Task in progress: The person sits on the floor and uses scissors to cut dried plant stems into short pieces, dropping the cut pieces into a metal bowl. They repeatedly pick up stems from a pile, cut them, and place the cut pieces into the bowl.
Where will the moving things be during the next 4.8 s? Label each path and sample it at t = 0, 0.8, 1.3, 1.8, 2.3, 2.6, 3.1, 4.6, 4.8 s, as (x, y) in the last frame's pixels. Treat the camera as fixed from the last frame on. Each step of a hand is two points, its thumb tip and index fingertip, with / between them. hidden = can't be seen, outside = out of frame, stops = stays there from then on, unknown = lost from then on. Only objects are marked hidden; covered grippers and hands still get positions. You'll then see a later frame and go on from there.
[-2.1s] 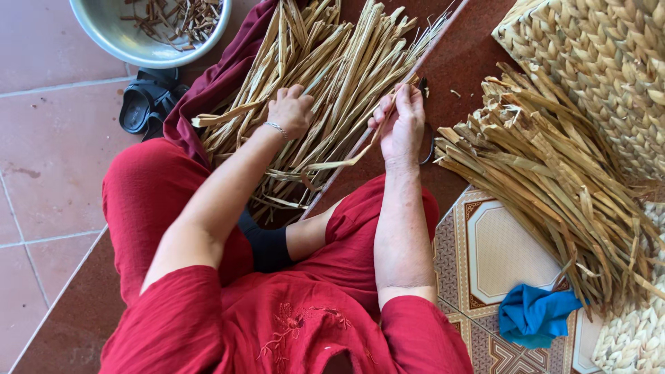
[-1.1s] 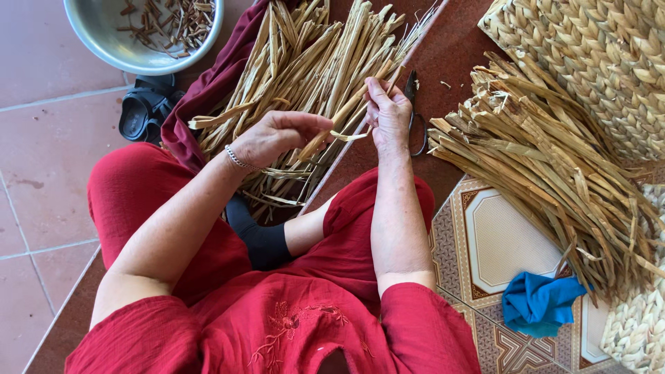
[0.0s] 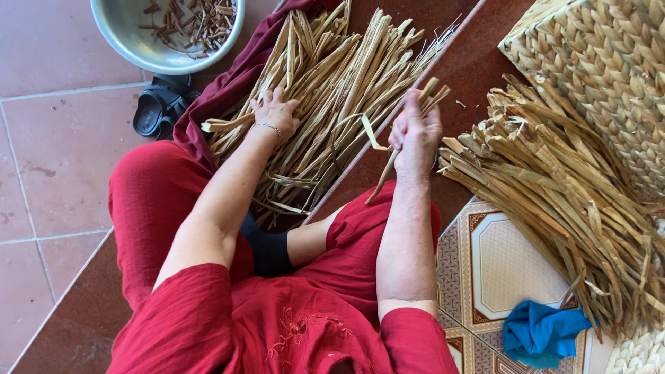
black metal scissors: (427, 135) (427, 135) (427, 135) (427, 135) (427, 135) (419, 118) (401, 108) (417, 119) (413, 118)
small bunch of dried stems: (414, 116) (394, 113) (407, 113) (347, 103) (340, 125) (313, 115) (296, 107) (305, 153) (288, 111)
left hand: (298, 120)/(300, 100) (313, 92)/(313, 91) (334, 148)/(335, 150) (347, 120)/(347, 115) (330, 135)/(336, 138) (313, 112)/(323, 122) (299, 98)/(311, 100) (331, 151)/(318, 100) (293, 120)/(277, 73)
right hand: (417, 99)/(409, 98) (397, 92)/(387, 91) (422, 92)/(415, 86) (368, 109)/(354, 93) (363, 121)/(357, 108) (410, 138)/(426, 120) (403, 115)/(417, 105) (405, 106)/(420, 108) (405, 105)/(420, 109)

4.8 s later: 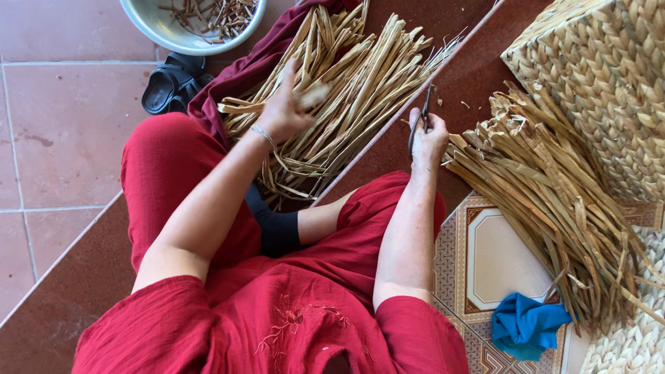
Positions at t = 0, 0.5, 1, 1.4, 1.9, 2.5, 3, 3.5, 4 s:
black metal scissors: (423, 117) (424, 113) (408, 109) (428, 117) (421, 121) (398, 134) (396, 135) (422, 130) (427, 108)
small bunch of dried stems: (306, 102) (306, 93) (331, 139) (341, 129) (347, 98) (339, 95) (340, 100) (282, 80) (326, 70)
left hand: (310, 111)/(299, 65) (312, 99)/(309, 89) (342, 145)/(344, 122) (353, 137)/(354, 124) (365, 102)/(366, 100) (359, 101)/(357, 101) (356, 107)/(355, 113) (282, 44)/(294, 53) (330, 74)/(324, 79)
right hand: (414, 107)/(426, 113) (414, 105)/(419, 109) (384, 108)/(392, 105) (384, 121)/(401, 110) (412, 120)/(384, 102) (367, 135)/(362, 118) (366, 131)/(361, 119) (427, 121)/(389, 117) (427, 116)/(389, 114)

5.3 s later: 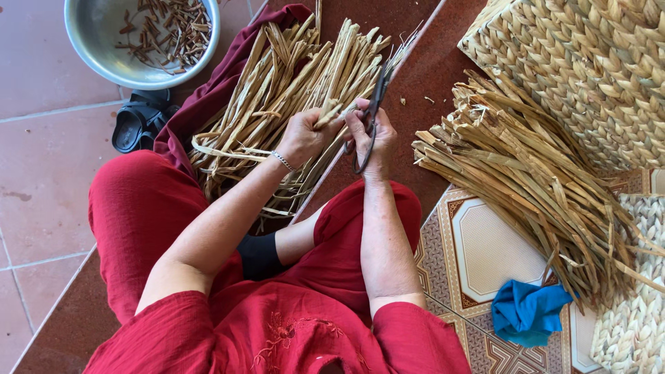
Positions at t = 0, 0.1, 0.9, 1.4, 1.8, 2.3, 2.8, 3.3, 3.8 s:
black metal scissors: (372, 114) (366, 115) (351, 128) (381, 128) (380, 127) (387, 116) (382, 117) stops
small bunch of dried stems: (325, 115) (316, 111) (306, 107) (280, 78) (288, 90) (306, 122) (303, 123) (308, 125) (316, 110)
left hand: (340, 122)/(336, 126) (333, 117)/(332, 119) (327, 109)/(325, 113) (293, 84)/(294, 89) (292, 101)/(294, 96) (304, 139)/(308, 134) (302, 140)/(306, 136) (299, 120)/(298, 115) (330, 115)/(324, 113)
right hand: (350, 116)/(357, 105) (351, 114)/(351, 106) (354, 122)/(335, 130) (406, 115)/(368, 116) (397, 113)/(363, 116) (367, 109)/(377, 101) (363, 115)/(373, 99) (357, 120)/(367, 102) (352, 114)/(363, 102)

